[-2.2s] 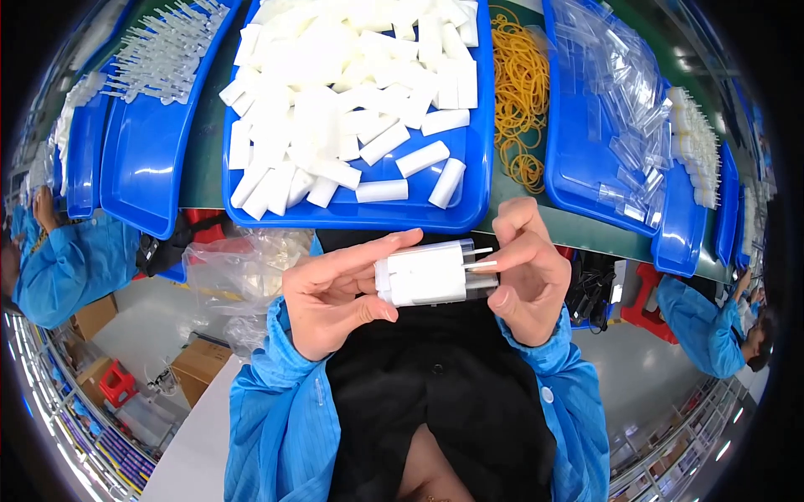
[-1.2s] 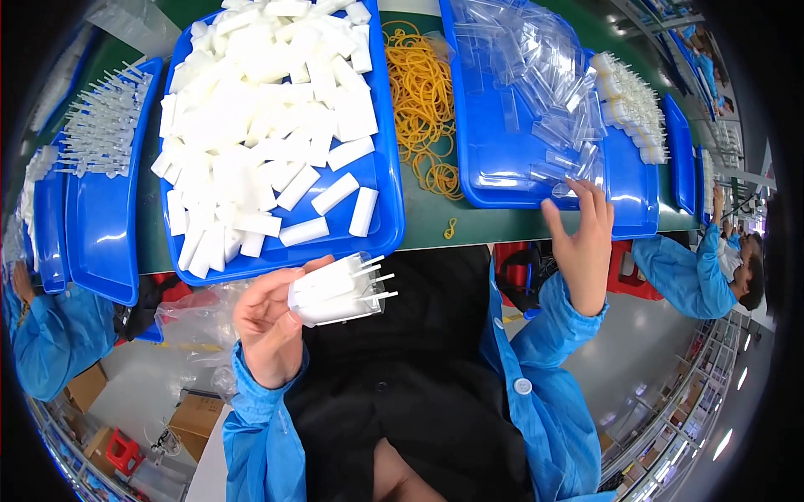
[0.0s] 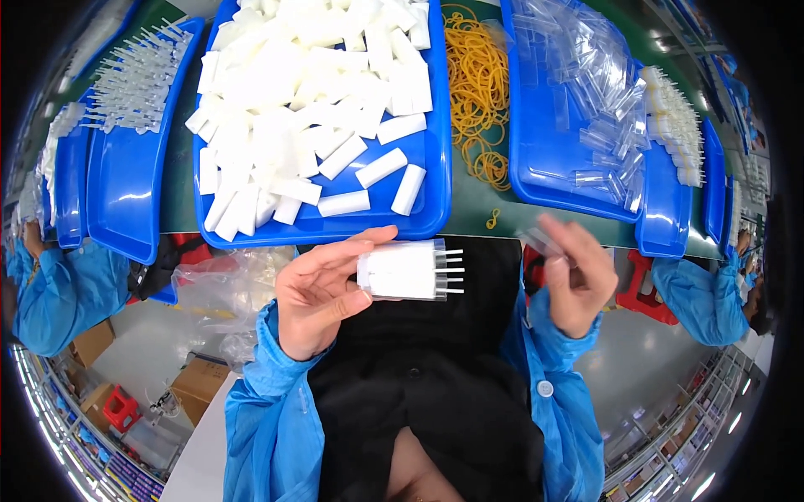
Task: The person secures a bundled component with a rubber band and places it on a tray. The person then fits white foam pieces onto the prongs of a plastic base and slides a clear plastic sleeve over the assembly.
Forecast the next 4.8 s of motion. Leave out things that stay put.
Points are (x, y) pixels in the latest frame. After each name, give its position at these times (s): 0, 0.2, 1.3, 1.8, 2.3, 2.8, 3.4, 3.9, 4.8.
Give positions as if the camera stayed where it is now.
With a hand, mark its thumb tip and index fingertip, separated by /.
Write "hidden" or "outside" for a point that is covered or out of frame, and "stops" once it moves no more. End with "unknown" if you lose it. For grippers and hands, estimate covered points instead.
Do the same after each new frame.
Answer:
white foam bundle in clear sleeves: (402, 270) (394, 265) (388, 269) (388, 270) (383, 271) (371, 268) (361, 256) (374, 266) (383, 279)
clear plastic sleeve: (540, 240) (517, 272) (446, 366) (469, 271) (451, 273) (419, 285) (407, 282) (443, 264) (429, 275)
left hand: (369, 304)/(370, 240) (362, 297)/(357, 257) (353, 292)/(349, 266) (366, 309)/(358, 277) (376, 301)/(377, 273) (386, 305)/(382, 283) (380, 293)/(370, 272) (356, 300)/(354, 263) (369, 327)/(360, 244)
right hand: (546, 256)/(548, 220) (529, 263)/(529, 256) (460, 376)/(440, 369) (482, 277)/(490, 250) (454, 274)/(451, 254) (439, 283)/(439, 265) (433, 285)/(430, 268) (451, 263)/(448, 251) (455, 280)/(453, 250)

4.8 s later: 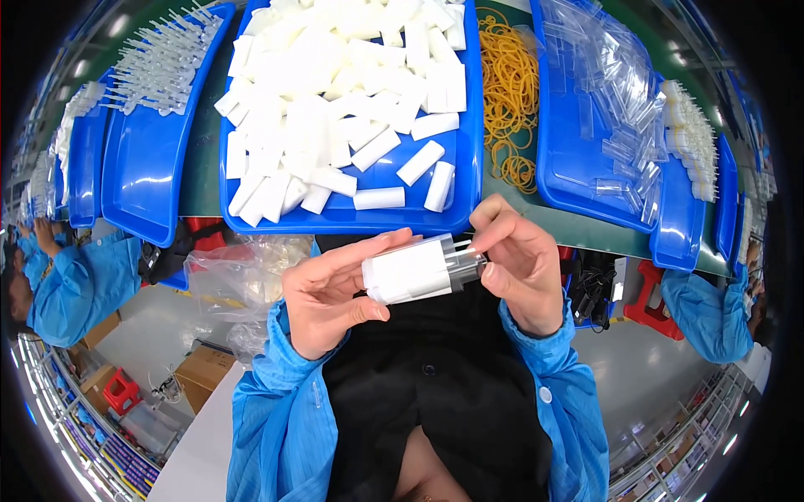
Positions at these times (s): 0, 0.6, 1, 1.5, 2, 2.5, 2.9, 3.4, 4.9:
white foam bundle in clear sleeves: (410, 271) (417, 276) (425, 289) (416, 316) (373, 286) (381, 282) (377, 278) (380, 269) (364, 282)
clear plastic sleeve: (455, 270) (432, 280) hidden hidden hidden hidden hidden hidden hidden
yellow rubber band: hidden hidden hidden hidden (504, 160) (526, 256) (453, 329) (476, 274) (422, 275)
left hand: (393, 319)/(389, 235) (401, 320)/(399, 248) (396, 326)/(407, 251) (436, 358)/(442, 315) (406, 323)/(398, 303) (416, 320)/(405, 295) (425, 321)/(406, 298) (415, 308)/(406, 288) (422, 304)/(403, 278)
right hand: (479, 276)/(478, 247) (454, 303)/(470, 279) (442, 347)/(470, 248) (429, 336)/(427, 275) (515, 155)/(526, 150) (547, 227)/(555, 215) (466, 293)/(466, 281) (463, 294)/(479, 261) (414, 290)/(428, 227)

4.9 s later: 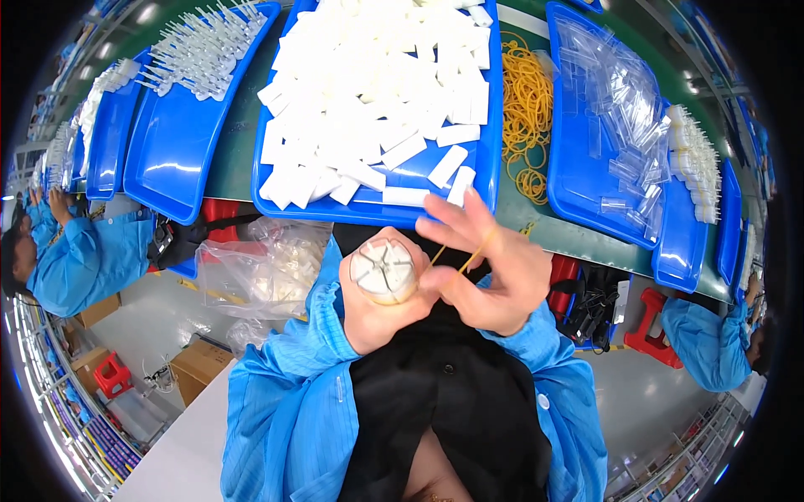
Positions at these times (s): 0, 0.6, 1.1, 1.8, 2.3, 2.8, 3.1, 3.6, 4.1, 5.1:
white foam bundle in clear sleeves: (383, 270) (434, 306) (391, 271) (450, 282) (463, 305) (699, 220) (700, 215) (702, 208) stops
yellow rubber band: (440, 261) (434, 295) (391, 300) (447, 289) (451, 313) hidden hidden hidden hidden hidden
white foam piece: (404, 196) (404, 196) (404, 196) (404, 196) (404, 196) (404, 196) (404, 196) (404, 196) (404, 196) (389, 212)
left hand: (436, 294)/(420, 269) (456, 326)/(454, 287) (432, 292)/(413, 207) (441, 329)/(426, 221) (426, 331)/(445, 275) (425, 273)/(411, 219) (382, 224)/(380, 199) (361, 213)/(364, 199) (148, 203)/(147, 194) (161, 142)/(148, 123)
right hand: (430, 279)/(451, 213) (429, 326)/(427, 278) (468, 286)/(473, 230) (456, 319)/(482, 241) (471, 356)/(463, 245) (684, 209)/(698, 224) (695, 208)/(706, 225) (693, 204)/(710, 218) (687, 228)/(688, 227) (403, 237)/(403, 203)

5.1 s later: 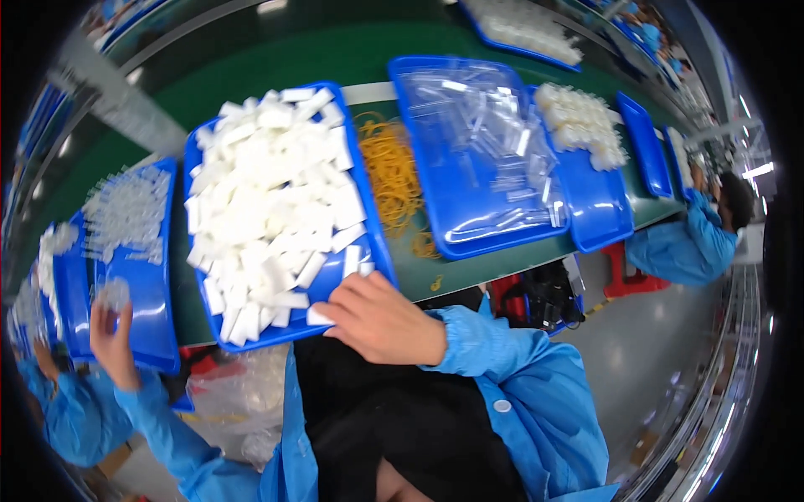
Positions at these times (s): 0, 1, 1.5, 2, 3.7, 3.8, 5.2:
white pronged plastic base: (113, 296) (337, 355) (356, 346) (345, 339) (338, 360) (339, 360) (361, 345)
white foam piece: (322, 316) (431, 328) (434, 320) (386, 329) (440, 329) (443, 328) (391, 336)
left hand: (127, 303)/(110, 287) (327, 379)/(315, 327) (351, 373)/(332, 330) (342, 367)/(322, 329) (326, 385)/(309, 346) (328, 385)/(312, 346) (366, 373)/(344, 339)
right hand: (339, 331)/(328, 307) (436, 316)/(433, 309) (446, 304)/(447, 299) (456, 281)/(451, 288) (443, 330)/(444, 324) (446, 328)/(446, 323) (410, 323)/(401, 317)

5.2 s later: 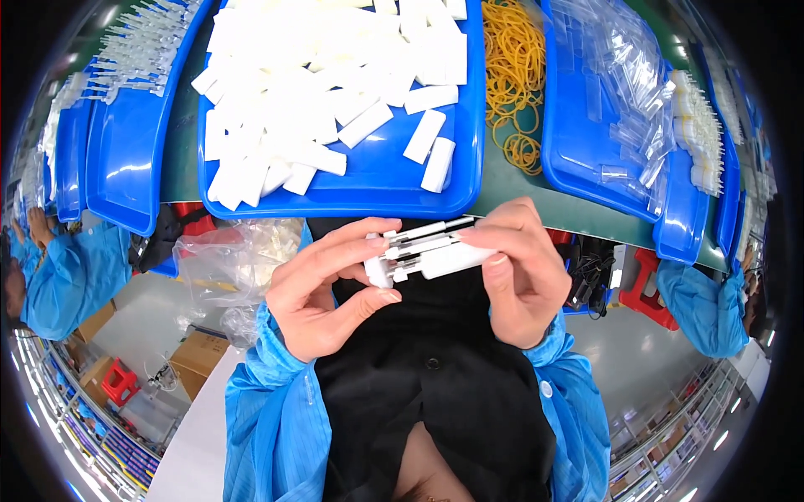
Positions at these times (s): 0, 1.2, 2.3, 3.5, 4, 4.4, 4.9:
white pronged plastic base: (402, 255) (353, 235) (370, 236) (341, 240) (344, 232) (370, 238) (386, 240)
white foam piece: (455, 257) (364, 252) (388, 248) (356, 259) (352, 246) (383, 251) hidden
white foam piece: (425, 136) (419, 146) (444, 210) (354, 243) hidden hidden hidden
white foam piece: (438, 164) (438, 164) (438, 164) (438, 164) (448, 203) (484, 206) (457, 223)
left hand: (394, 296)/(383, 240) (329, 269)/(318, 215) (357, 278)/(333, 220) (322, 277)/(306, 212) (315, 263)/(301, 213) (352, 274)/(330, 218) (370, 281)/(346, 233)
right hand: (486, 248)/(478, 235) (422, 144)/(428, 131) (463, 207)/(462, 183) (442, 189)/(454, 141) (447, 215)/(437, 189) (507, 200)/(489, 182) (489, 205)/(477, 195)

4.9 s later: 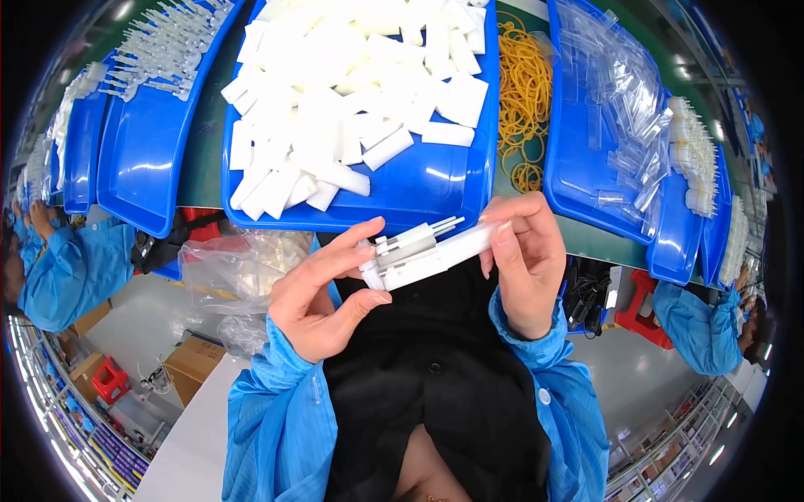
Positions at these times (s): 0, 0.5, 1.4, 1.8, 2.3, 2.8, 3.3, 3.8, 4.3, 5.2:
white pronged plastic base: (402, 257) (405, 258) (355, 268) (369, 257) (375, 244) (394, 250) (398, 252) (329, 250) (339, 235) (340, 241)
white foam piece: (469, 243) (431, 262) (357, 284) (371, 272) (387, 254) hidden hidden hidden hidden hidden
white foam piece: (387, 148) (387, 148) (387, 148) (398, 131) (494, 207) (463, 238) (418, 265) (333, 267) (349, 256) (350, 261)
white foam piece: hidden hidden hidden hidden (387, 170) (387, 170) (387, 170) (387, 170) (383, 174) (375, 182)
left hand: (385, 295)/(367, 249) (389, 296)/(375, 250) (317, 289)/(323, 229) (336, 277)/(334, 226) (356, 281)/(338, 220) (387, 298)/(370, 249) (385, 297)/(370, 251) (278, 278)/(292, 237) (309, 273)/(301, 213) (304, 282)/(301, 214)
right hand: (498, 228)/(488, 219) (459, 256)/(462, 239) (395, 139)/(396, 95) (400, 139)/(407, 117) (523, 196)/(513, 179) (486, 232)/(483, 216) (445, 264)/(449, 247) (396, 207)/(410, 177) (379, 220)/(375, 183) (374, 194)/(396, 175)

